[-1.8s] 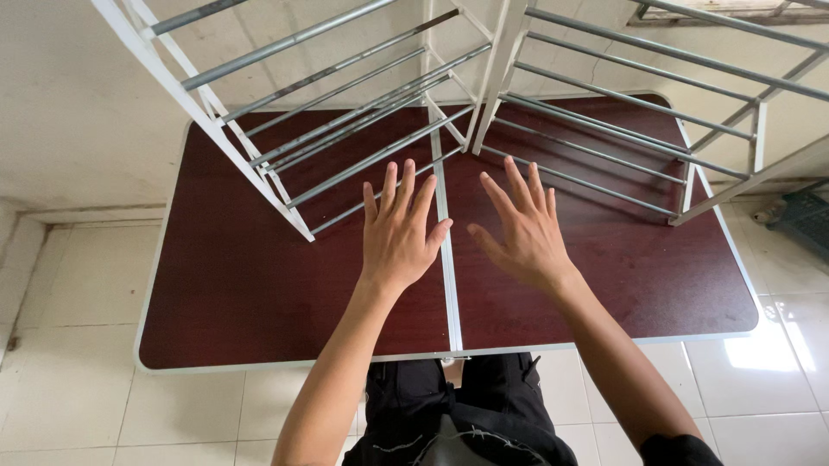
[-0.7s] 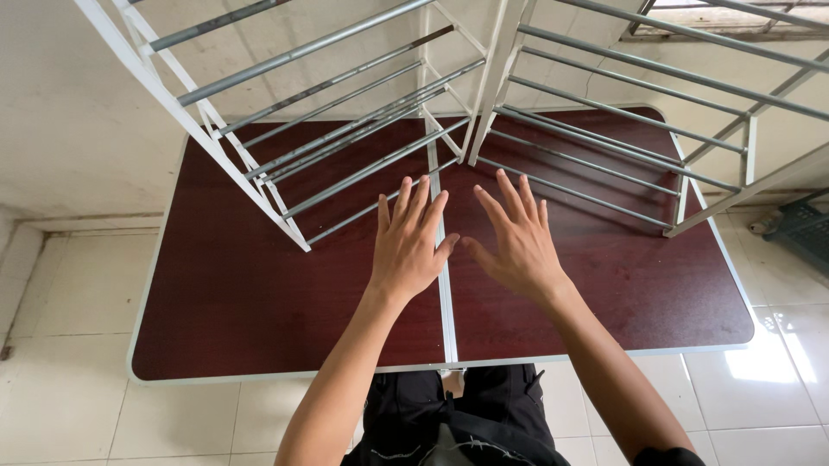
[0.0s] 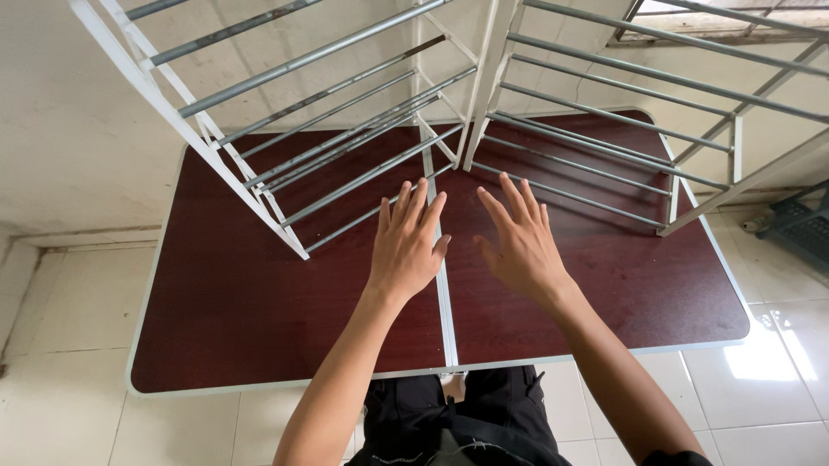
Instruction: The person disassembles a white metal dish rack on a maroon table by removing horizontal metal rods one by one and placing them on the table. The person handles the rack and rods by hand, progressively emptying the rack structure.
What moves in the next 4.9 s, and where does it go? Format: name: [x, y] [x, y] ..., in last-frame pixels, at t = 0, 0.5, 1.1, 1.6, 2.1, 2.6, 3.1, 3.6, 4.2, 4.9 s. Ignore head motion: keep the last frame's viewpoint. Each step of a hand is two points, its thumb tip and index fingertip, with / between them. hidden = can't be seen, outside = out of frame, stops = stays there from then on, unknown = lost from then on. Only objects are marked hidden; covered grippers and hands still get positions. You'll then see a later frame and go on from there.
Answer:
large square-framed metal rack: [622, 114] [622, 114] [622, 114] [622, 114] [749, 42] [808, 70] outside outside outside outside
left hand: [449, 239]/[442, 192] [459, 236]/[456, 195] [526, 204]/[530, 165] [610, 127]/[633, 70] [666, 76]/[669, 67] [700, 79]/[710, 76] [722, 84]/[736, 69] [715, 86]/[728, 75] [722, 101]/[755, 71] [707, 105]/[763, 73]
right hand: [478, 241]/[483, 189] [493, 239]/[499, 187] [568, 215]/[583, 163] [698, 140]/[726, 86] [777, 113]/[779, 121] [813, 142]/[819, 155] [806, 163]/[815, 173] [802, 177]/[802, 172] [791, 170]/[800, 164] [797, 169]/[809, 162]

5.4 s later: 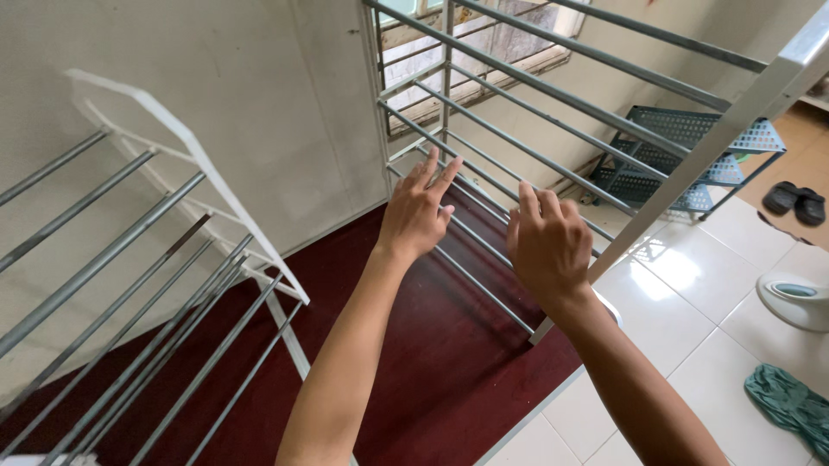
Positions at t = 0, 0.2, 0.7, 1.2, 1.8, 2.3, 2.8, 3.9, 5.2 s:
white rack with octagonal side frames: [129, 291] [129, 291] [129, 291] [129, 291] [170, 280] [251, 228] [258, 225] [276, 243] [294, 266]
left hand: [452, 206]/[461, 155] [432, 231]/[432, 184] [255, 332]/[238, 300] [127, 399]/[66, 369] [129, 392]/[62, 376] [192, 357]/[146, 324] [195, 350]/[155, 319] [145, 395]/[54, 340] outside/[159, 462]
right hand: [516, 213]/[527, 187] [472, 227]/[474, 199] [268, 323]/[243, 291] [192, 339]/[142, 304] [177, 340]/[180, 325] [240, 321]/[248, 307] [264, 308]/[254, 290] [227, 290]/[227, 242] [319, 343]/[351, 325]

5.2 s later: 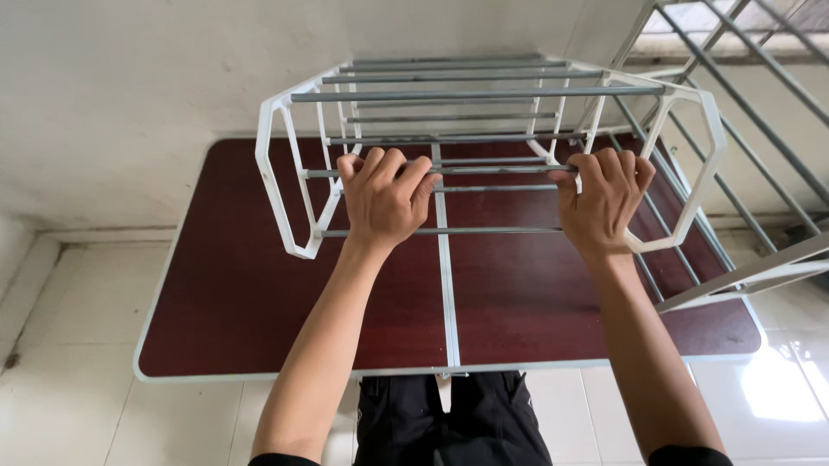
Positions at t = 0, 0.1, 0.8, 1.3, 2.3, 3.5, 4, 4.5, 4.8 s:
white rack with octagonal side frames: [473, 140] [470, 148] [450, 170] [444, 177] [444, 189] [451, 183] [439, 180] [417, 179] [411, 174]
gray metal rod: [477, 93] [477, 93] [477, 93] [477, 93] [477, 93] [477, 93] [477, 93] [394, 211] [372, 203]
left hand: [442, 170]/[427, 167] [441, 180]/[426, 176] [432, 221]/[418, 220] [426, 240]/[417, 239] [424, 260]/[418, 258] [430, 257]/[426, 248] [411, 241]/[407, 239] [345, 227]/[326, 199] [331, 232]/[324, 206]
right hand: [549, 165]/[573, 170] [543, 178]/[569, 176] [525, 220]/[541, 224] [511, 242]/[522, 243] [501, 263]/[508, 257] [503, 256]/[510, 244] [439, 243]/[439, 236] [355, 236]/[355, 229] [350, 237]/[353, 231]

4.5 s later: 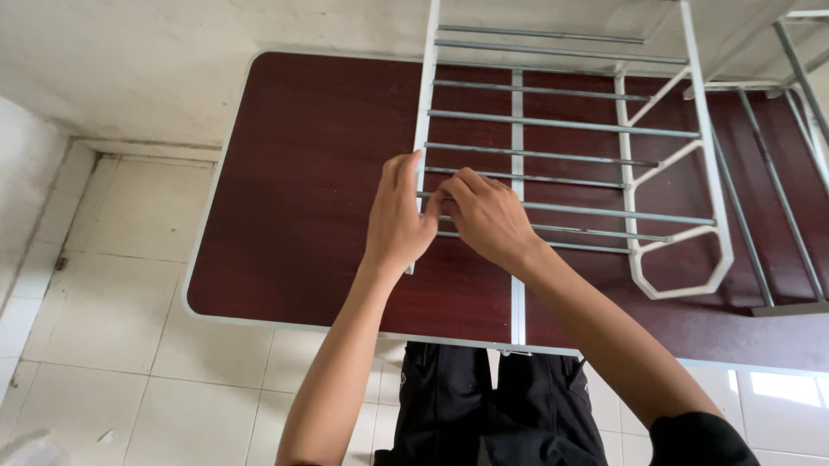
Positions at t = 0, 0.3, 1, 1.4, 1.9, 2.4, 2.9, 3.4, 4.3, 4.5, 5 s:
white rack with octagonal side frames: [551, 142] [548, 136] [556, 135] [557, 138] [565, 138] stops
gray metal rod: [565, 208] [538, 195] [541, 189] [548, 191] [567, 197] [567, 201] [566, 203] [565, 206] [575, 211] [571, 210] [569, 207]
left hand: [437, 191]/[418, 152] [418, 194]/[411, 159] [432, 202]/[418, 166] [427, 201]/[419, 170] [430, 204]/[420, 172] stops
right hand: [446, 203]/[447, 194] [441, 204]/[446, 197] [457, 199]/[458, 193] [453, 197]/[452, 191] [457, 200]/[454, 201] [458, 203]/[465, 196] [476, 202]/[464, 200] [468, 208]/[475, 200] [480, 198]/[480, 211] [473, 210]/[483, 201] [490, 205]/[485, 203]

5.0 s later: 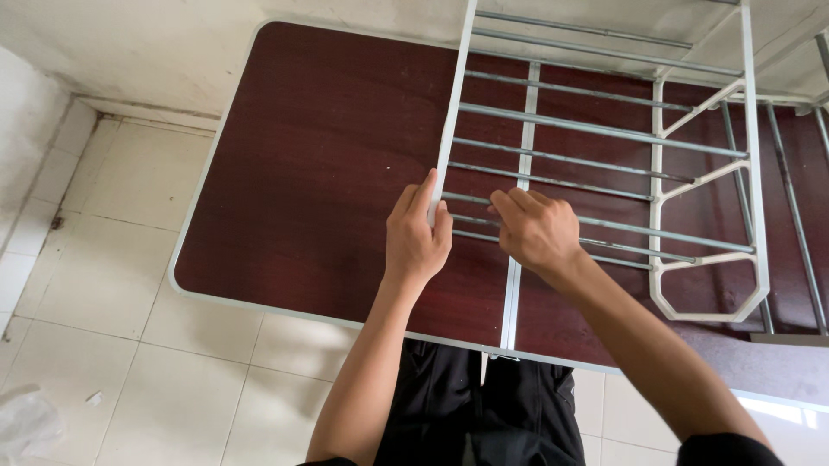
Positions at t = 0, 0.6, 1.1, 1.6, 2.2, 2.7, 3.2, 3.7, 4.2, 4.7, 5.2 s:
right hand: [503, 205]/[497, 203] [492, 219]/[499, 207] [498, 207]/[501, 208] [498, 211]/[499, 207] [510, 211]/[500, 208] [490, 214]/[500, 203] [483, 205]/[489, 198] [487, 204]/[487, 211] [488, 206]/[489, 200] [491, 211]/[488, 212] [487, 202]/[493, 199]

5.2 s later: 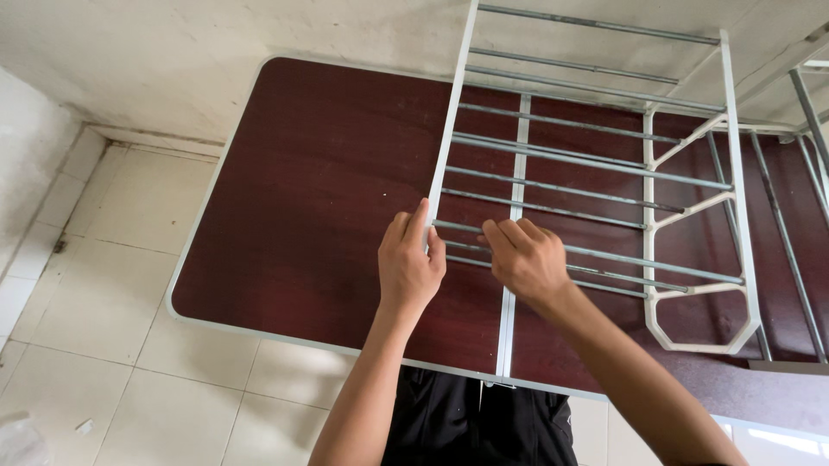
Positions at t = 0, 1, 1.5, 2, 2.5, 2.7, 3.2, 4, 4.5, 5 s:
white rack with octagonal side frames: [583, 176] [581, 176] [581, 177] [579, 173] [582, 177] [578, 177] [576, 175] [579, 178] [602, 180] [602, 180]
left hand: [431, 227]/[425, 201] [434, 228]/[425, 201] [434, 229]/[428, 201] [430, 225]/[424, 198] [432, 227]/[425, 200] [433, 227]/[426, 199] [431, 225]/[424, 197] [432, 228]/[426, 203] [514, 250]/[504, 207] [673, 261]/[684, 245]
right hand: [481, 229]/[487, 226] [489, 229]/[491, 229] [488, 229]/[488, 236] [485, 230]/[488, 227] [483, 232]/[486, 232] [491, 231]/[492, 238] [482, 229]/[484, 227] [491, 212]/[491, 215] [551, 252]/[556, 230] [722, 283]/[772, 235]

